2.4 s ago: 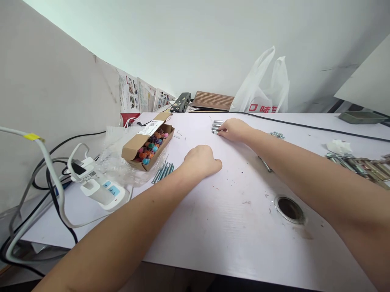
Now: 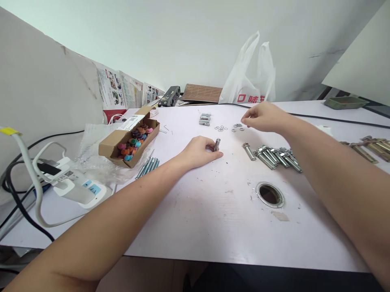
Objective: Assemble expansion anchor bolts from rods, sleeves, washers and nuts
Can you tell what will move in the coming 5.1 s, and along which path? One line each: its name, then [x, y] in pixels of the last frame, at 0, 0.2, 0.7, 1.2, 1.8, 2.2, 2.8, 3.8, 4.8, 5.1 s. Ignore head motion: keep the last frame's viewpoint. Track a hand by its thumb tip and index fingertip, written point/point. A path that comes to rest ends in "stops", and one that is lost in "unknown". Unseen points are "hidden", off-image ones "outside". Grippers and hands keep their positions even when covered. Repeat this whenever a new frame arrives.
small steel washer: hidden hidden hidden hidden hidden hidden [225, 126] [215, 138] [216, 143] [216, 143]
right hand: [244, 122]/[243, 125] [238, 129]/[239, 130] [233, 131]/[234, 132] [235, 132]/[237, 132] [236, 127]/[241, 128] [238, 123]/[241, 123] [225, 127]/[231, 130] [211, 136]/[217, 140] [266, 126]/[275, 127] [267, 124]/[274, 126]

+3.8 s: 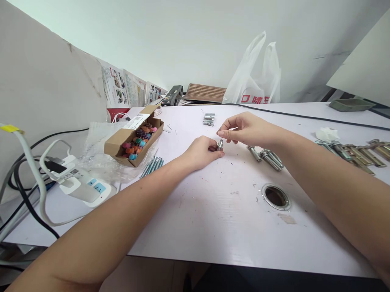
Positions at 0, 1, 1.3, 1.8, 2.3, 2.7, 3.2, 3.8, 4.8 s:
threaded steel anchor rod: [220, 144] [221, 145] [221, 144] [219, 146] [219, 147] [220, 146] [218, 146] [219, 149] [227, 158]
steel expansion sleeve: [219, 147] [220, 147] [220, 147] [219, 148] [219, 148] [218, 148] [218, 148] hidden [227, 160]
steel hex nut: hidden hidden [271, 126] [220, 142] [220, 143] [221, 143] [218, 145] [219, 146] [229, 150]
left hand: [226, 154]/[216, 158] [225, 154]/[221, 157] [225, 154]/[222, 156] [226, 154]/[220, 157] [226, 154]/[217, 159] [226, 154]/[218, 159] [226, 154]/[219, 159] [226, 155]/[219, 159] [217, 149]/[218, 139]
right hand: [217, 136]/[223, 140] [270, 127]/[279, 129] [271, 125]/[278, 127] [225, 145]/[218, 145] [218, 147]/[222, 142] [222, 151]/[227, 147] [221, 144]/[239, 151] [220, 145]/[234, 151] [224, 148]/[243, 152]

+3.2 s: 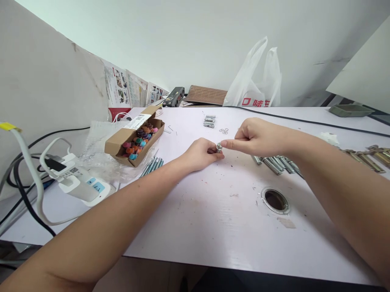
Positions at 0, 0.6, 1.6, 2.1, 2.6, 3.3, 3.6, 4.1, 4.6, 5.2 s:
threaded steel anchor rod: [219, 148] [220, 150] [228, 160] [255, 165] stops
steel expansion sleeve: [219, 150] hidden [227, 162] [256, 166] stops
steel hex nut: [219, 147] [220, 148] [230, 152] [247, 158] stops
threaded steel anchor rod: hidden hidden [180, 173] [180, 173] [192, 173] [217, 146] [219, 151] stops
small steel washer: hidden hidden hidden hidden hidden hidden hidden [232, 132] [220, 145] [223, 152]
left hand: [226, 156]/[220, 161] [226, 157]/[219, 161] [218, 151]/[219, 141] [172, 168]/[185, 163] [187, 172]/[187, 170] [223, 155]/[220, 156] [223, 159]/[217, 162] stops
right hand: [222, 146]/[240, 154] [221, 147]/[234, 154] [225, 150]/[244, 155] [242, 153]/[256, 151] unknown

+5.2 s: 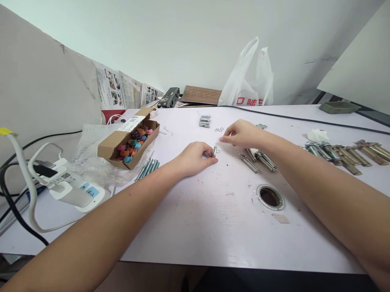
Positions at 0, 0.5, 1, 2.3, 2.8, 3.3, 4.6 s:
right hand: [223, 141]/[226, 143] [239, 134]/[242, 136] [219, 140]/[236, 141] [242, 115]/[250, 113] [248, 113]/[254, 113] [257, 126]/[258, 123] [226, 124]/[242, 133]

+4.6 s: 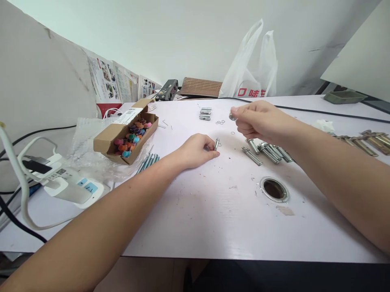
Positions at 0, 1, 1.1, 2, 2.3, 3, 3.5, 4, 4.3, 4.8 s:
steel hex nut: [233, 117] [226, 146] stops
steel expansion sleeve: hidden hidden hidden [233, 125] [219, 134] [216, 142] [216, 143] stops
left hand: [221, 155]/[213, 157] [219, 155]/[212, 158] [219, 154]/[213, 158] [219, 154]/[212, 157] [220, 154]/[213, 156] [219, 155]/[212, 157] [223, 149]/[220, 150] [222, 152]/[216, 156] stops
right hand: [230, 114]/[246, 124] [235, 129]/[242, 133] [218, 120]/[224, 123] [225, 127]/[244, 122] [216, 137]/[235, 131] [213, 150]/[229, 145] [231, 135]/[233, 137] [219, 145]/[222, 148] [226, 128]/[239, 132] [233, 132]/[242, 134]

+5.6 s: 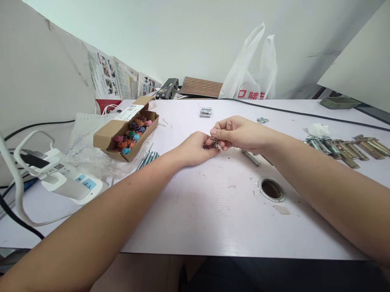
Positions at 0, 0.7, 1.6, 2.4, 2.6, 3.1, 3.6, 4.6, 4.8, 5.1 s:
thin steel ring washer: [214, 139] [221, 125] hidden hidden hidden hidden hidden hidden hidden hidden
steel hex nut: [225, 146] [225, 146] hidden [215, 139] [215, 140] [215, 138] [215, 141] [216, 139] stops
right hand: [209, 134]/[213, 143] [217, 123]/[226, 133] [216, 151]/[218, 156] [219, 141]/[227, 145] [219, 141]/[225, 144] [212, 128]/[217, 134] [208, 138]/[218, 143] [221, 143]/[213, 141] [218, 143]/[214, 143] [217, 149]/[218, 139]

